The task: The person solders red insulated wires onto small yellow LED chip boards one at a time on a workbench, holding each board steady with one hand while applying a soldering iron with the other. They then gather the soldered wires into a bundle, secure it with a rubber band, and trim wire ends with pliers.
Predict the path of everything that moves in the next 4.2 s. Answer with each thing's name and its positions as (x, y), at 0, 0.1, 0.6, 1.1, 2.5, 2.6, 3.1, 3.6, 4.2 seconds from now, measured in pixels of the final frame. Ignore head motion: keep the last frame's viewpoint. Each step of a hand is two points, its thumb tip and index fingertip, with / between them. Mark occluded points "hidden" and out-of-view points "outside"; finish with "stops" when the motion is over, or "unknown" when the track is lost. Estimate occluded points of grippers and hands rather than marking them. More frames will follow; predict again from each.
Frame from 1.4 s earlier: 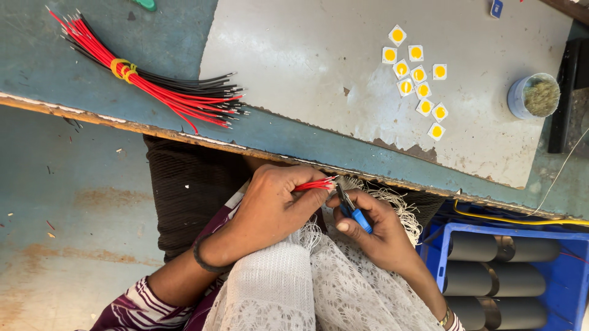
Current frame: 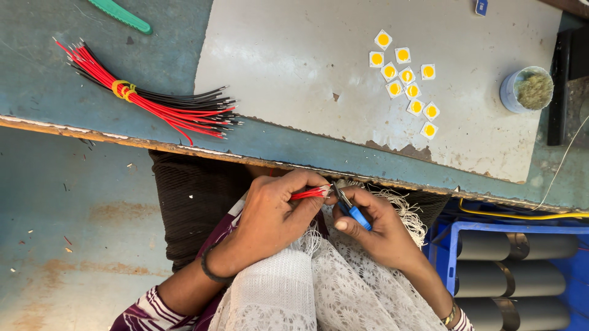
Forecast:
right hand: (335, 224)/(330, 204) (338, 224)/(332, 201) (341, 237)/(334, 202) (342, 231)/(334, 198) (338, 222)/(331, 196) (337, 222)/(330, 195) (336, 223)/(330, 196) (336, 222)/(333, 199) (342, 224)/(333, 197)

